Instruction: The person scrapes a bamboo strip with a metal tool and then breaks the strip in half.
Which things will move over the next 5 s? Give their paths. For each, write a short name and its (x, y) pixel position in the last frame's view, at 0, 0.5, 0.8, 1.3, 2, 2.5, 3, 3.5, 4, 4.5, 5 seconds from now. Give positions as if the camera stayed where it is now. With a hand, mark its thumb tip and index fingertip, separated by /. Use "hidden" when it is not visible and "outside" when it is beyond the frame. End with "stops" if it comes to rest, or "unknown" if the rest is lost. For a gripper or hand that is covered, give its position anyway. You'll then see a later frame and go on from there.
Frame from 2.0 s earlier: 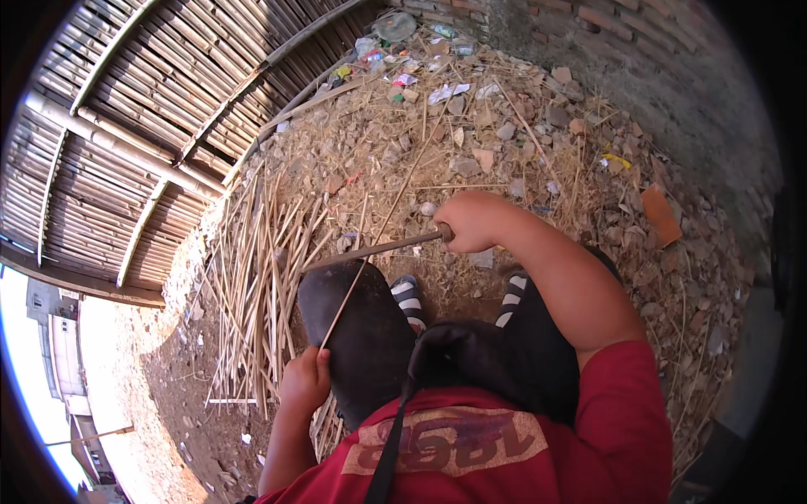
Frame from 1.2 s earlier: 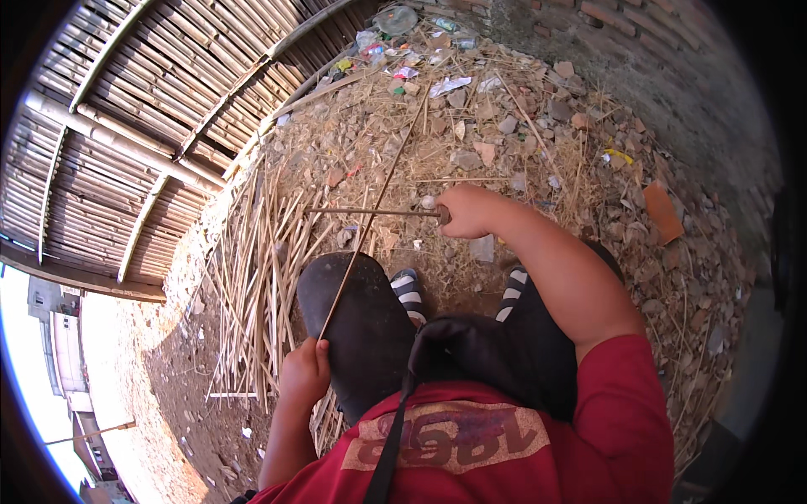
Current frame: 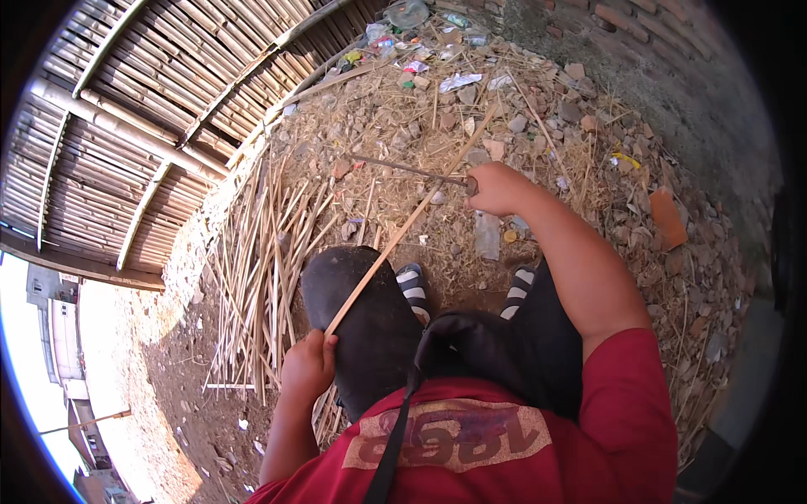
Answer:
long metal knife with handle: (420, 171) (411, 191) (421, 153) (438, 146) (386, 234) (387, 236) (391, 214) (393, 223) (519, 85) (546, 88) (543, 81)
thin bamboo strip: (414, 219) (404, 239) (402, 224) (415, 217) (412, 209) (411, 209) (410, 210) (412, 211) (362, 207) hidden hidden
left hand: (333, 337)/(321, 349) (330, 335)/(318, 349) (327, 334)/(316, 348) (328, 335)/(317, 349) (326, 334)/(317, 349) (326, 333)/(318, 348) (326, 334)/(317, 347) (327, 333)/(319, 347) (311, 337)/(306, 351) (230, 346)/(216, 344) (333, 368)/(319, 365)
right hand: (466, 209)/(473, 196) (465, 216)/(473, 205) (466, 201)/(472, 190) (474, 195)/(481, 185) (454, 234)/(458, 217) (456, 234)/(453, 223) (458, 224)/(462, 213) (461, 226)/(461, 212) (521, 138)/(532, 140) (534, 126)/(548, 129) (552, 132)/(563, 128)

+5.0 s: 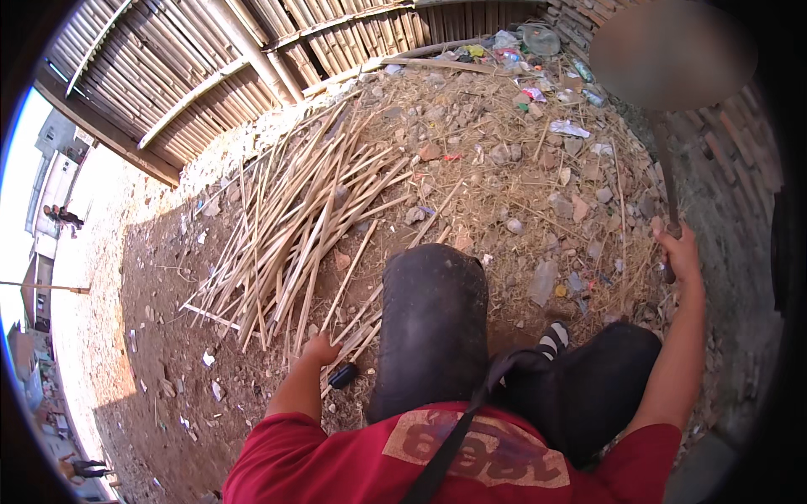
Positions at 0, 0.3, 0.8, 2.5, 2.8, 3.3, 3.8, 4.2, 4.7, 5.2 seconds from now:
long metal knife with handle: (670, 189) (638, 233) (644, 240) (632, 239) (628, 240) (622, 230) (600, 177) (520, 215) (553, 225) (572, 189)
wider pale bamboo strip: (337, 302) (337, 302) (337, 302) (341, 294) (343, 298) (344, 273) (382, 183) (545, 198) (592, 227) (571, 219)
left hand: (340, 343)/(324, 333) (356, 360)/(340, 351) (360, 355)/(349, 345) (339, 320)/(325, 314) (336, 331)/(326, 324) (328, 321)/(324, 315) (344, 251)/(341, 248) (464, 262)/(452, 270) (532, 266)/(517, 272) (517, 261)/(508, 270)
right hand: (657, 233)/(663, 233) (645, 279)/(652, 271) (646, 283)/(654, 271) (640, 282)/(653, 269) (637, 281)/(650, 268) (632, 274)/(638, 268) (614, 243)/(624, 232) (573, 262)/(584, 256) (597, 269)/(599, 258) (597, 252)/(596, 241)

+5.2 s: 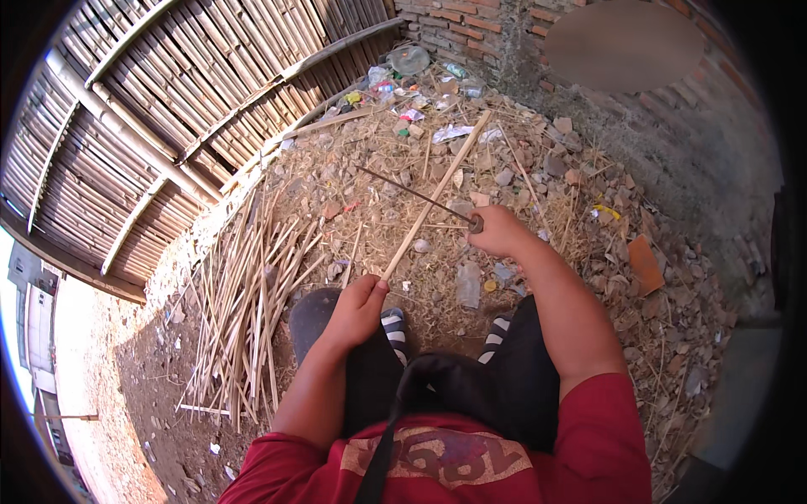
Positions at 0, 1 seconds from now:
long metal knife with handle: (422, 197) (444, 187)

